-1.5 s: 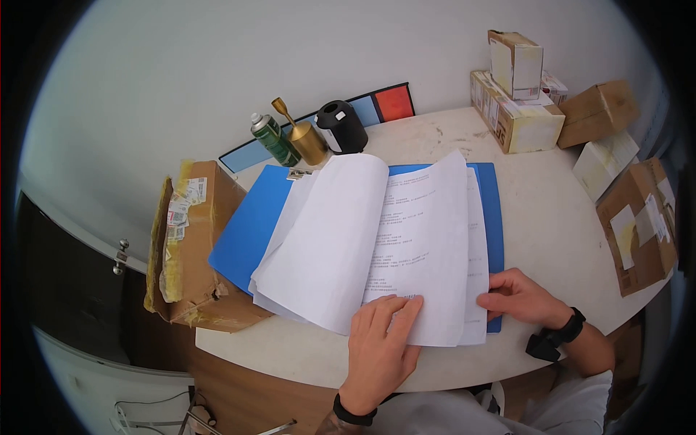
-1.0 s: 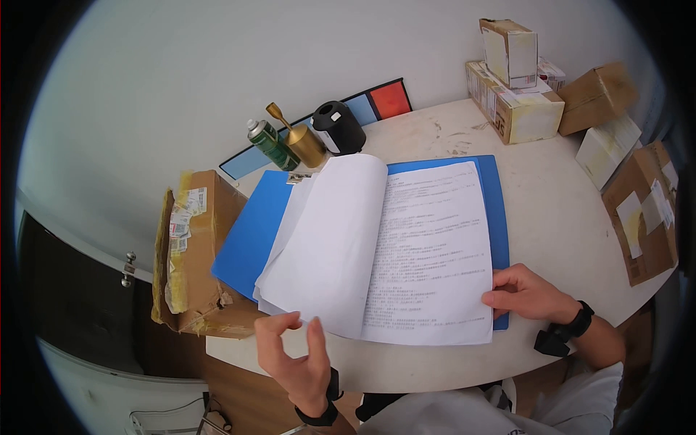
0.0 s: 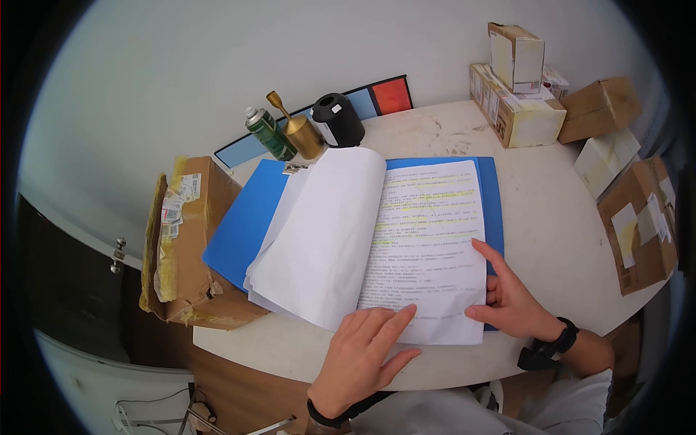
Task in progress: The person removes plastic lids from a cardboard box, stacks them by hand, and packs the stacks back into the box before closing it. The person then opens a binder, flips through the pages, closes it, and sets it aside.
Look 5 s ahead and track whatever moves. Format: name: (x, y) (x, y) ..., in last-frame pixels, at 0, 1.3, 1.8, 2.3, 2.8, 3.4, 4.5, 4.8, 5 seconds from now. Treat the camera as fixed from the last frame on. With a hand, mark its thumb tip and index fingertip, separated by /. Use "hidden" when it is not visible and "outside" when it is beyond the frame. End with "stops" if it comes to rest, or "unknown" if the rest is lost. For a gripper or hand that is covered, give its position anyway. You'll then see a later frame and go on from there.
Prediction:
left hand: (400, 340)/(399, 300) (393, 338)/(392, 300) (362, 314)/(352, 290) (345, 303)/(337, 295) (432, 348)/(431, 300) (256, 315)/(241, 298) (387, 308)/(385, 279) (284, 300)/(266, 278) (426, 344)/(421, 300)
right hand: (470, 315)/(471, 248) (469, 305)/(490, 233) (473, 301)/(478, 274) (475, 296)/(462, 290) (468, 299)/(457, 289) (473, 311)/(462, 286) (479, 314)/(480, 252) (469, 327)/(458, 278) (474, 312)/(467, 272)

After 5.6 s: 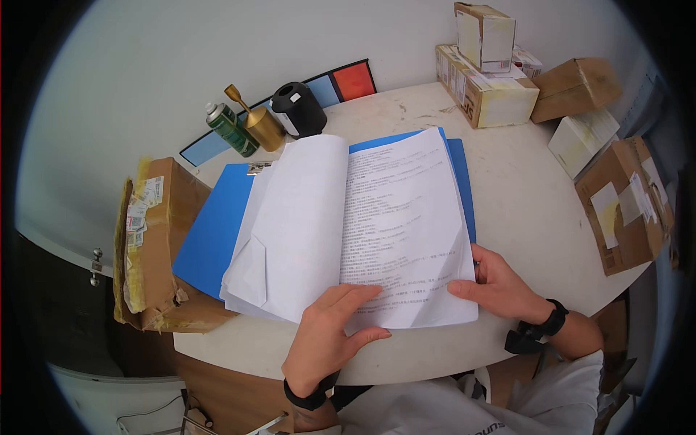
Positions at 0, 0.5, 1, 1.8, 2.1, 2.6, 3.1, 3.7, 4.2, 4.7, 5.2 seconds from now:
blue binder with printed pages: (339, 231) (337, 231) (332, 231) (333, 231) (336, 230) (336, 229) (334, 230) (341, 231) (342, 235) (332, 239) (295, 244)
left hand: (387, 333)/(377, 288) (350, 315)/(347, 275) (389, 341)/(363, 286) (365, 317)/(366, 284) (267, 306)/(234, 279) (330, 303)/(314, 267) (380, 323)/(368, 281) (374, 330)/(355, 287) (373, 332)/(367, 287) (259, 321)/(221, 296) (271, 305)/(245, 273)

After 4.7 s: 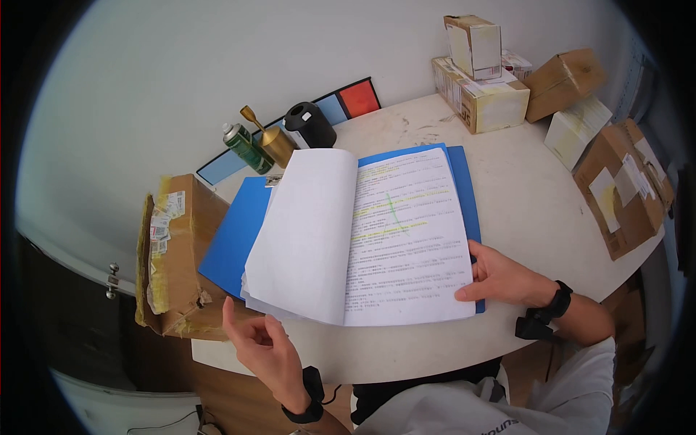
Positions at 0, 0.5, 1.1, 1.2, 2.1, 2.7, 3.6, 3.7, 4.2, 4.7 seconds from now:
blue binder with printed pages: (347, 237) (314, 244) (319, 238) (321, 237) (333, 235) (332, 233) (335, 230) stops
left hand: (280, 317)/(244, 294) (291, 302)/(267, 272) (318, 294)/(299, 257) (289, 299)/(260, 266) (370, 303)/(366, 259) (372, 315)/(359, 274) (350, 303)/(341, 270) (323, 294)/(312, 271) (315, 282)/(309, 283) (231, 289)/(231, 287)
right hand: (455, 294)/(444, 249) (436, 279)/(433, 238) (433, 268)/(434, 231) (438, 277)/(432, 237) (432, 277)/(434, 237) (432, 283)/(433, 240) (435, 279)/(436, 241) (436, 278)/(438, 236) (442, 284)/(427, 255) (446, 279)/(435, 276)

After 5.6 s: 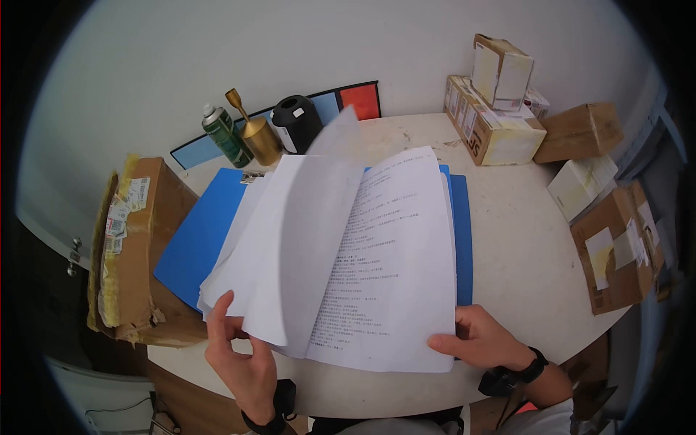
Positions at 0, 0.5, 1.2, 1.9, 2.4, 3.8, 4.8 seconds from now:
left hand: (261, 327)/(239, 293) (297, 338)/(272, 297) (261, 328)/(230, 290) (230, 325)/(188, 297) (297, 336)/(273, 295) (276, 337)/(245, 309) (362, 378)/(356, 326)
right hand: (430, 338)/(421, 329) (429, 376)/(412, 300) (431, 345)/(447, 259) (433, 351)/(443, 260) (426, 340)/(446, 258) (426, 350)/(439, 261) (417, 335)/(450, 252)

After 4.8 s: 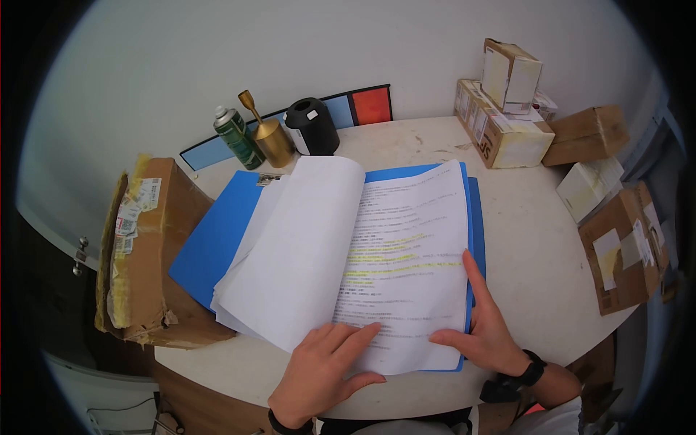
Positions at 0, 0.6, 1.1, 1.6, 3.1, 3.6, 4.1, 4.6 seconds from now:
left hand: (379, 378)/(374, 326) (379, 374)/(383, 336) (389, 370)/(393, 344) (285, 336)/(278, 324) (262, 333)/(259, 343) (376, 374)/(376, 342) (378, 368)/(384, 349) (321, 363)/(313, 359)
right hand: (434, 334)/(466, 252) (453, 324)/(479, 258) (467, 309)/(462, 277) (464, 321)/(443, 288) (479, 325)/(439, 298) (476, 332)/(438, 299) (475, 335)/(440, 296) (466, 339)/(436, 299)

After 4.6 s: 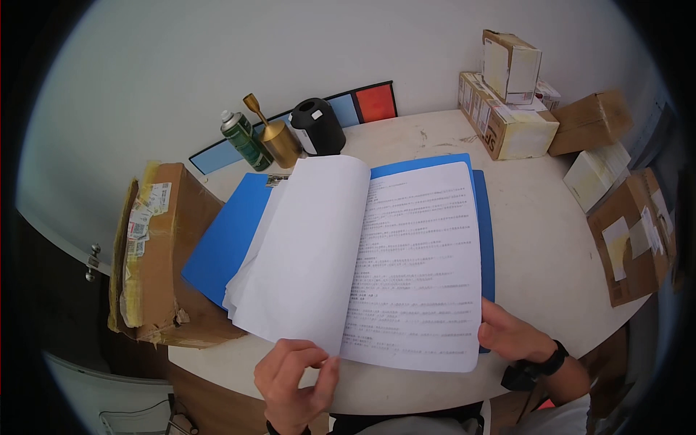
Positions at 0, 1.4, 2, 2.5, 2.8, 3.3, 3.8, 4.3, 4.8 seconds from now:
blue binder with printed pages: (349, 261) (348, 262) (352, 259) (348, 261) (347, 262) (349, 261) (347, 263) (358, 263) (428, 251)
left hand: (328, 357)/(320, 352) (389, 367)/(386, 342) (271, 335)/(266, 341) (381, 364)/(378, 335) (389, 366)/(390, 344) (353, 353)/(353, 348) (273, 346)/(272, 347) (260, 316)/(258, 298) (325, 317)/(330, 294)
right hand: (473, 331)/(444, 291) (478, 329)/(444, 294) (481, 328)/(446, 291) (478, 328)/(445, 293) (478, 329)/(444, 295) (480, 331)/(447, 291) (454, 332)/(444, 288) (475, 326)/(462, 283) (524, 239)/(481, 248)

